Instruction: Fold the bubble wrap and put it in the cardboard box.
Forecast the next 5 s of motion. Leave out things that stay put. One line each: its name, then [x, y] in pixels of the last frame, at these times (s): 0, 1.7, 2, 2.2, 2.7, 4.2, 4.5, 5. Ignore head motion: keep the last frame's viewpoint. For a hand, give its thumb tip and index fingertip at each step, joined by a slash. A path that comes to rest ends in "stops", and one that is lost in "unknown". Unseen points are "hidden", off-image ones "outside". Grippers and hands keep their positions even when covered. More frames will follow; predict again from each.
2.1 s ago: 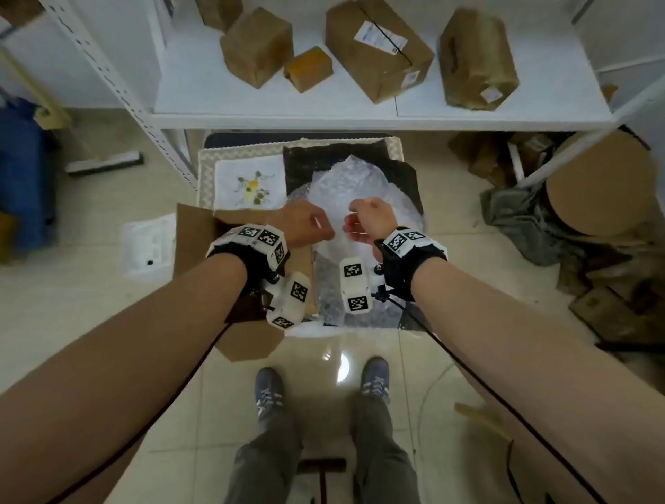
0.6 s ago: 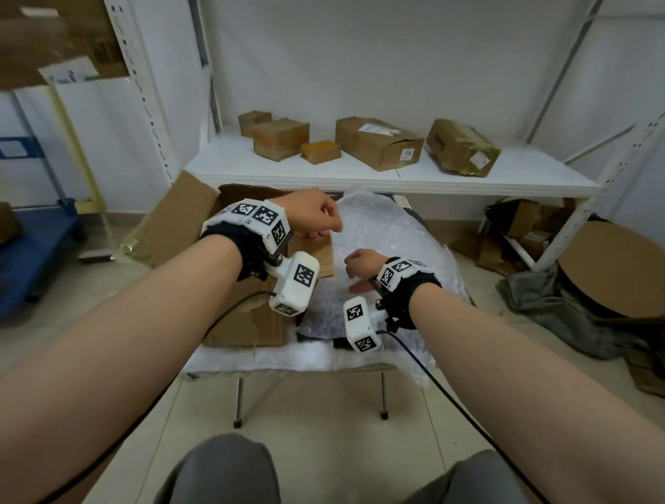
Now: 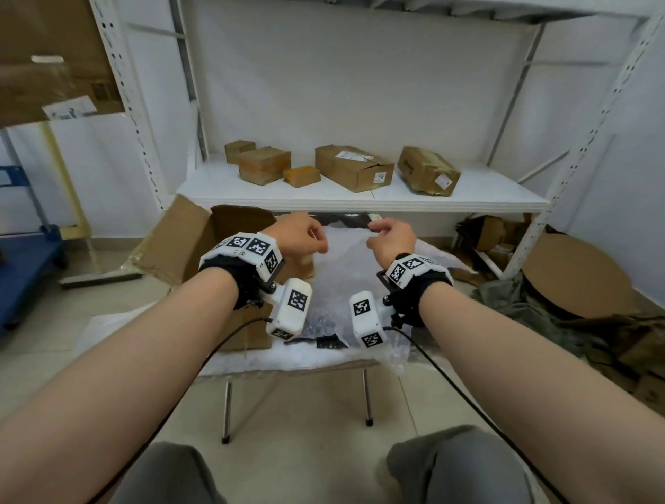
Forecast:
large bubble wrap sheet: [353, 255] [371, 229] [369, 223] [370, 194] [355, 167] [335, 213] [329, 222] [328, 226]
left hand: [330, 246]/[328, 247] [302, 195]/[310, 184] [304, 216]/[318, 185] [314, 193]/[315, 203] [308, 171]/[302, 174] [278, 184]/[283, 186] [276, 197]/[274, 203] [265, 185]/[250, 207]

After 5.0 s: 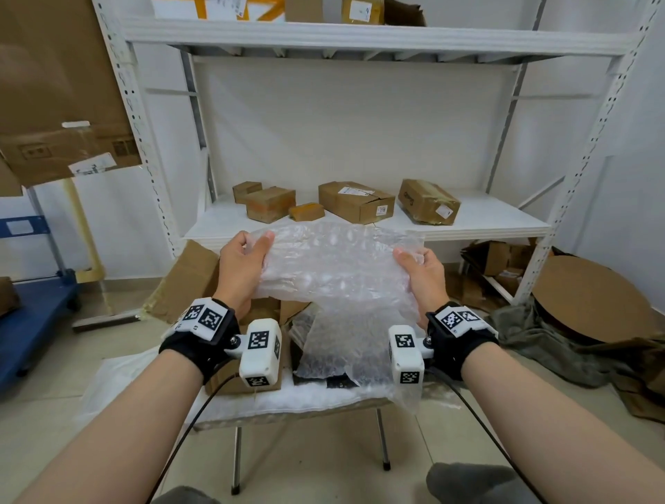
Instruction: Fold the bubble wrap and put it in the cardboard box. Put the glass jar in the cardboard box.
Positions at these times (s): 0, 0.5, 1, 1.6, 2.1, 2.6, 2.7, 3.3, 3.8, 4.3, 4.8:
large bubble wrap sheet: [332, 262] [334, 251] [279, 220] [228, 235] [263, 251] [269, 267] [269, 267] [243, 290] [237, 288] [239, 290] [243, 310]
amber glass jar: hidden hidden hidden hidden hidden hidden hidden hidden hidden [218, 273] [232, 254]
left hand: [271, 230]/[258, 252] [282, 239]/[277, 221] [267, 214]/[269, 217] [220, 226]/[227, 224] [247, 260]/[237, 267] [244, 315]/[246, 313] [245, 316]/[241, 315] [220, 287]/[224, 285] [216, 276]/[224, 271] [213, 257]/[214, 259] [220, 230]/[219, 231]
right hand: [394, 248]/[402, 255] [401, 241]/[404, 239] [327, 215]/[361, 217] [260, 212]/[265, 221] [289, 248]/[289, 243] [294, 263]/[295, 266] [295, 263]/[295, 265] [269, 291]/[238, 264] [258, 302]/[243, 282] [255, 301]/[252, 285] [239, 289]/[248, 277]

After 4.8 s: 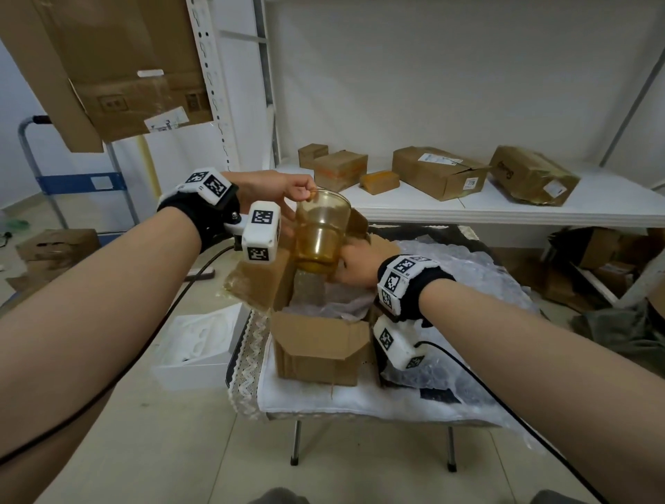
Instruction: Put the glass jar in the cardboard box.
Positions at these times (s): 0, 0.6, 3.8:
amber glass jar: [321, 232] [341, 251] [362, 241]
left hand: [307, 202]/[309, 204] [321, 224]/[316, 218] [346, 322]/[343, 319]
right hand: [325, 274]/[331, 259] [314, 235]/[345, 240] [362, 213]/[353, 227]

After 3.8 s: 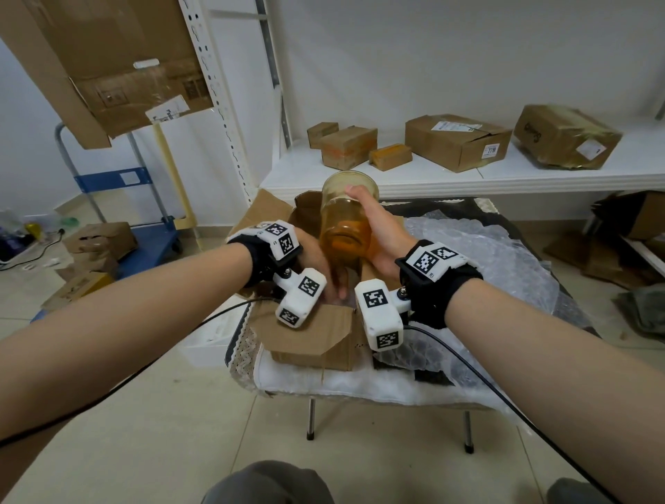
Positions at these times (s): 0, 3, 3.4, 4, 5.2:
large bubble wrap sheet: hidden [333, 257] [330, 259] [324, 263] [313, 272]
amber glass jar: [347, 218] hidden hidden hidden [316, 300]
left hand: [332, 303]/[328, 299] [302, 264]/[312, 251] unknown
right hand: [341, 188]/[339, 205] [308, 296]/[315, 272] unknown

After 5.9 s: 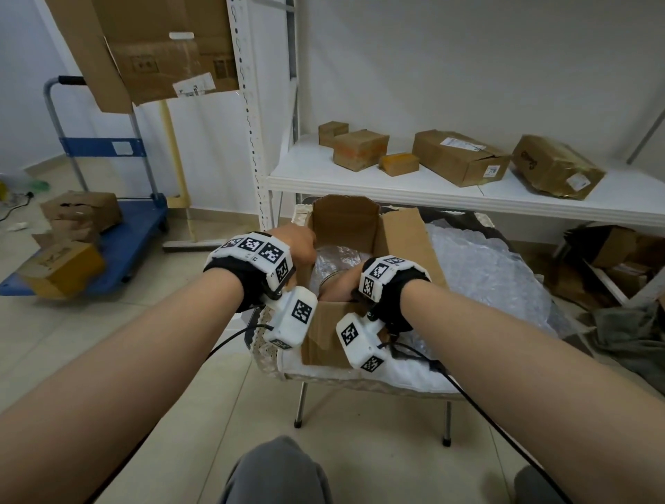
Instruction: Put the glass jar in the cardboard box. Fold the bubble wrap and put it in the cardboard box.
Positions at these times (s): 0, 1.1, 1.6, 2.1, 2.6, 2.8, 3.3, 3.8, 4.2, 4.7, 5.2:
amber glass jar: [330, 284] hidden [344, 276] stops
small bubble wrap sheet: [473, 289] [473, 289] [473, 289] [473, 289] [473, 289] [473, 289] [473, 289] [473, 289] [473, 289] [473, 289] [489, 303]
left hand: [308, 252]/[310, 247] [300, 248]/[303, 246] [305, 249]/[307, 251] [313, 245]/[308, 246] [312, 246]/[311, 248] [308, 248]/[307, 248] [297, 259]/[308, 257] [307, 256]/[300, 246] [434, 230]/[425, 224] [446, 373]/[472, 331] [471, 279]/[468, 293]
right hand: [322, 292]/[327, 293] [320, 268]/[330, 271] [323, 272]/[341, 267] [317, 283]/[348, 275] [328, 271]/[353, 269] [338, 270]/[347, 264] [350, 218]/[361, 223] [380, 216]/[371, 217] [445, 216]/[438, 223] [495, 289]/[489, 294] [597, 266]/[586, 269]

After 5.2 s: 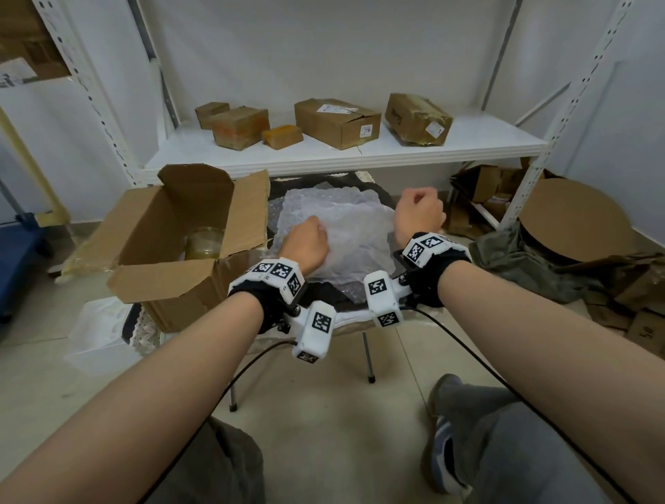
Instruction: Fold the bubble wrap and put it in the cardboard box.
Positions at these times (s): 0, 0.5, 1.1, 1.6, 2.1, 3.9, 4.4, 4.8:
small bubble wrap sheet: [351, 244] [353, 208] [354, 214] [369, 224] [364, 216] [346, 252] [359, 249] [359, 236]
left hand: [322, 225]/[324, 238] [352, 214]/[358, 216] [359, 251]/[352, 231] [334, 250]/[325, 255] [338, 231]/[333, 227] [310, 240]/[308, 257] [324, 257]/[335, 263] [338, 271]/[326, 254]
right hand: [412, 192]/[409, 197] [362, 196]/[345, 215] [351, 222]/[349, 224] [359, 231]/[373, 228] [367, 225]/[374, 227] [390, 227]/[358, 235] [363, 253]/[355, 264] [362, 238]/[354, 256]

